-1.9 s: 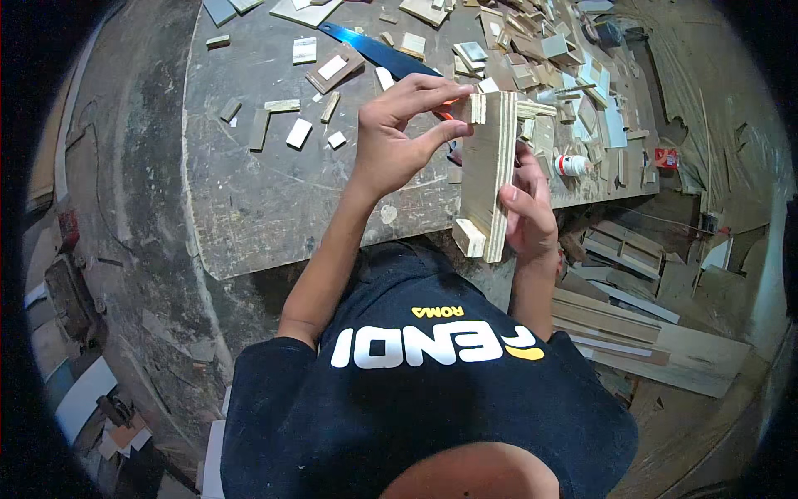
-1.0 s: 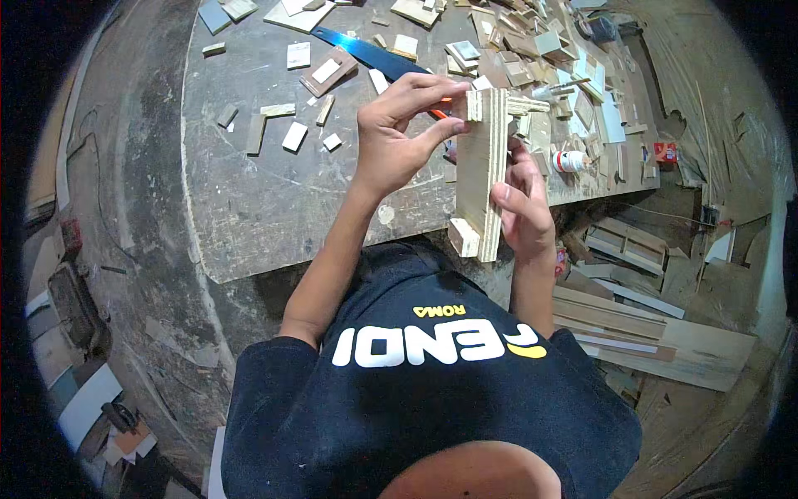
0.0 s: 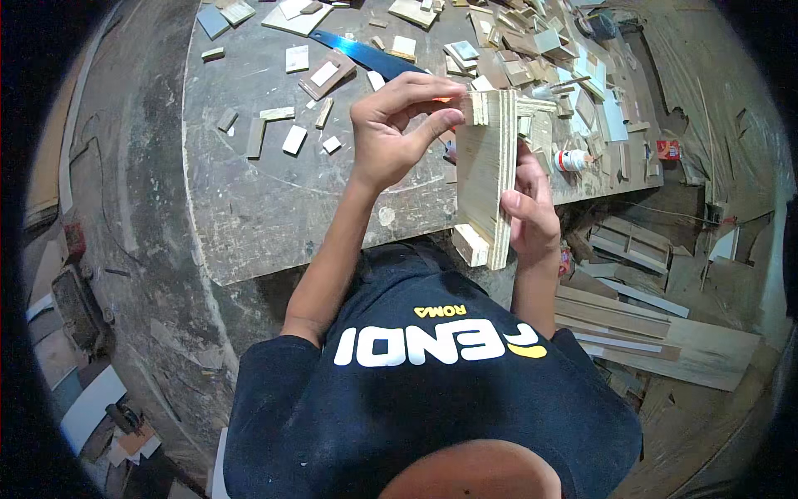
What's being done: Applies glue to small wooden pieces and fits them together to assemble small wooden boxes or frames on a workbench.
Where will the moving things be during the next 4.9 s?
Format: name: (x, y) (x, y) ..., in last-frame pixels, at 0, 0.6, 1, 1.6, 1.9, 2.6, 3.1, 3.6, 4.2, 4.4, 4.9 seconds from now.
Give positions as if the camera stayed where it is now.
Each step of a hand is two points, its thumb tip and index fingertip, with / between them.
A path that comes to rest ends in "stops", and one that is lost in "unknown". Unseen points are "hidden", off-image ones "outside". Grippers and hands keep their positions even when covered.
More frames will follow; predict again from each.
pale plywood assembly with block feet: (490, 175) (492, 176) (493, 175) (491, 167) (490, 161) (488, 157) (486, 155) (484, 154) (481, 148) stops
left hand: (458, 119)/(460, 91) (458, 121)/(466, 95) (460, 120)/(467, 94) (463, 111)/(461, 81) (460, 108)/(460, 88) (457, 106)/(462, 92) stops
right hand: (509, 196)/(491, 129) (514, 198)/(492, 126) (513, 197)/(492, 127) (506, 188)/(495, 121) (501, 179)/(497, 122) (493, 179)/(499, 119) (489, 176)/(499, 115) (485, 176)/(497, 115) (474, 169)/(495, 117) (471, 167)/(495, 116) (467, 165)/(494, 116)

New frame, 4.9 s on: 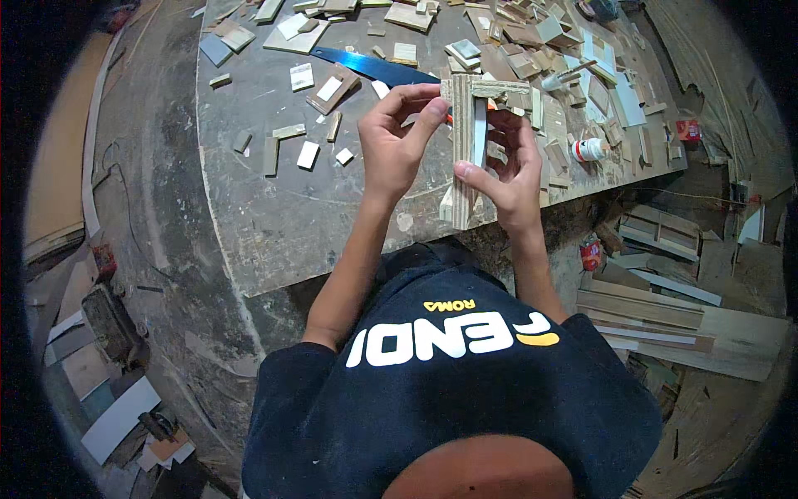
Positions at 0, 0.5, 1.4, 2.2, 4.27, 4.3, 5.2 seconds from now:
pale plywood assembly with block feet: (469, 146) (465, 146) (467, 147) (449, 147) (228, 97) (226, 98) (234, 94)
left hand: (440, 104)/(439, 92) (450, 112)/(439, 92) (454, 122)/(443, 104) (423, 127)/(418, 117) (218, 112)/(207, 114) (220, 112)/(206, 114) (240, 113)/(219, 109)
right hand: (461, 166)/(485, 114) (456, 168)/(484, 117) (458, 170)/(487, 124) (438, 165)/(470, 125) (234, 108)/(224, 85) (234, 109)/(224, 86) (243, 108)/(228, 87)

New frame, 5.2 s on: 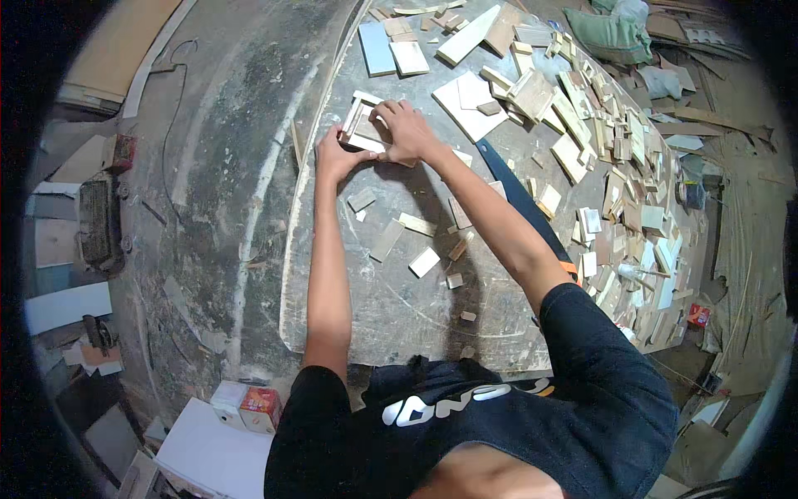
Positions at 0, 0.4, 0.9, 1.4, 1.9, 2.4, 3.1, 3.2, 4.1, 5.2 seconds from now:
flat grey-brown wood strip: (387, 240) (387, 240) (387, 240) (387, 240) (387, 240) (387, 240) (391, 249) (404, 261) (442, 331) (455, 312)
small plywood block: (469, 317) (469, 317) (469, 317) (469, 317) (469, 317) (469, 317) (466, 316) (473, 320) (487, 325) (496, 307)
left hand: (373, 158)/(348, 130) (361, 153)/(342, 128) (355, 148)/(335, 126) (353, 148)/(328, 124) (363, 154)/(341, 130) (354, 174)/(329, 155) (389, 249)/(378, 238) (401, 260)/(388, 251) (430, 318)/(426, 314) (426, 304)/(422, 290)
right hand: (380, 154)/(376, 117) (379, 154)/(375, 117) (381, 154)/(376, 117) (381, 153)/(376, 117) (382, 155)/(377, 115) (445, 142)/(455, 127) (468, 318)/(470, 311) (476, 321)/(478, 316) (471, 340)/(480, 327) (451, 285)/(452, 284)

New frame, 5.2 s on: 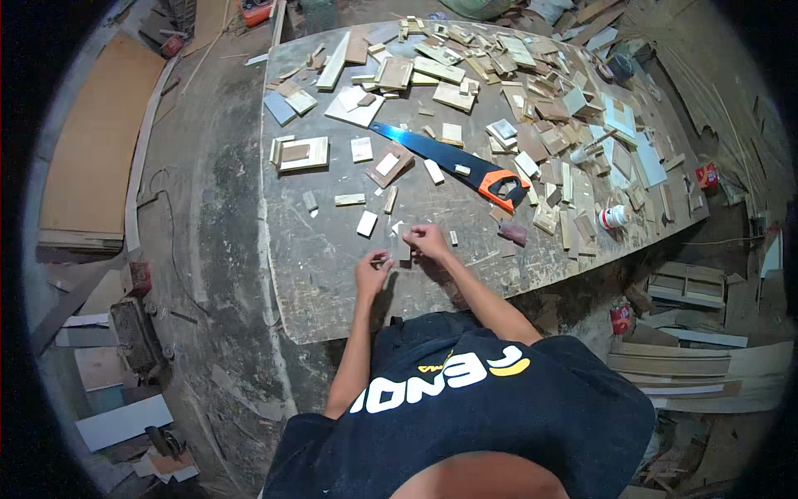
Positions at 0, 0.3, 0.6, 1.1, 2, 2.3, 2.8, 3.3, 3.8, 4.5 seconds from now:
brown board with white patch and small blocks: (390, 165) (390, 165) (389, 165) (410, 171) (432, 226) (463, 236) (489, 234) (457, 219) (449, 246) (448, 254)
left hand: (393, 262)/(386, 253) (370, 263)/(363, 256) (365, 275)/(357, 268) (378, 245)/(373, 238) (419, 230)/(419, 230) (442, 257)/(443, 249) (478, 257)/(475, 245) (444, 240)/(440, 234) (436, 254)/(434, 247) (437, 259)/(433, 248)
right hand: (407, 237)/(410, 238) (411, 190)/(413, 170) (409, 164)/(392, 141) (423, 185)/(413, 191) (447, 251)/(444, 239) (471, 251)/(456, 246) (493, 251)/(471, 240) (465, 240)/(459, 232) (460, 263)/(464, 243) (501, 257)/(507, 243)

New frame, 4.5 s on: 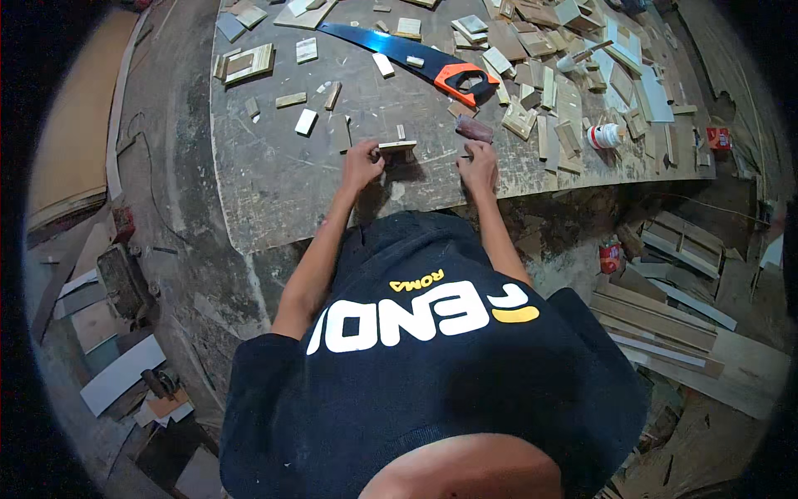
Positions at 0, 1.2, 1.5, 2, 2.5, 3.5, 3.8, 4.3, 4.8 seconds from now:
small plywood block: (400, 131) (410, 120) (426, 121) (429, 102) (431, 101) (429, 111) (429, 113) (429, 115) (422, 126)
brown board with white patch and small blocks: (397, 152) (395, 138) (394, 125) (413, 105) (416, 106) (413, 118) (413, 120) (414, 120) (407, 128)
left hand: (383, 158)/(380, 146) (383, 147)/(381, 139) (389, 133)/(386, 134) (407, 114)/(401, 114) (410, 115)/(405, 115) (406, 126)/(404, 130) (405, 128)/(403, 131) (405, 132)/(402, 128) (393, 137)/(393, 129)
right hand: (461, 159)/(467, 144) (412, 126)/(415, 115) (427, 130)/(430, 124) (430, 116)/(435, 102) (433, 114)/(439, 93) (431, 123)/(434, 101) (430, 125)/(434, 103) (427, 126)/(434, 113) (423, 134)/(429, 127)

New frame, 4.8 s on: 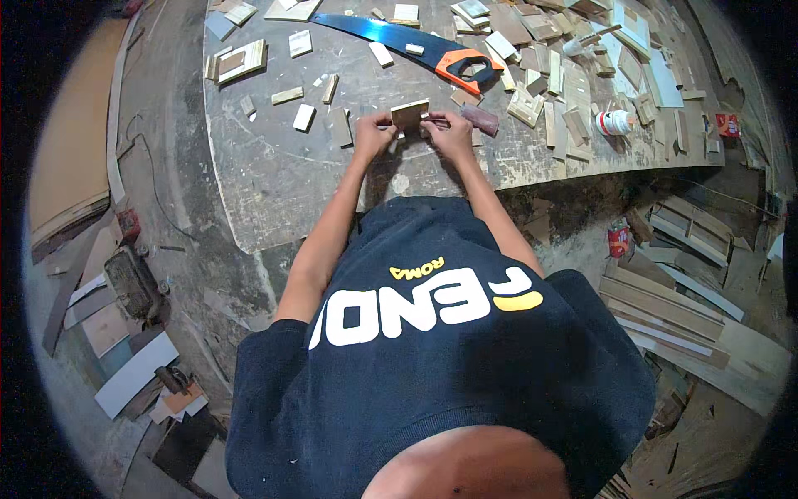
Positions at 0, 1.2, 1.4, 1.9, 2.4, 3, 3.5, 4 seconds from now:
small plywood block: (425, 117) (437, 153) (449, 151) (481, 132) (497, 117) (507, 107) (562, 93) hidden
thin wooden glue stick: (601, 34) (601, 34) (601, 34) (601, 34) (597, 43) (603, 47) stops
left hand: (396, 128)/(396, 120) (386, 127)/(371, 124) (434, 138)/(434, 131) (482, 130)/(482, 123) (502, 116)/(495, 108) (512, 108)/(504, 100) (565, 100)/(560, 90) (575, 75)/(574, 71)
right hand: (426, 124)/(432, 117) (445, 157)/(434, 158) (457, 155)/(444, 157) (542, 110)/(543, 108) (595, 40)/(597, 38) (614, 47)/(612, 44) (618, 58)/(617, 54) (614, 55)/(612, 53)

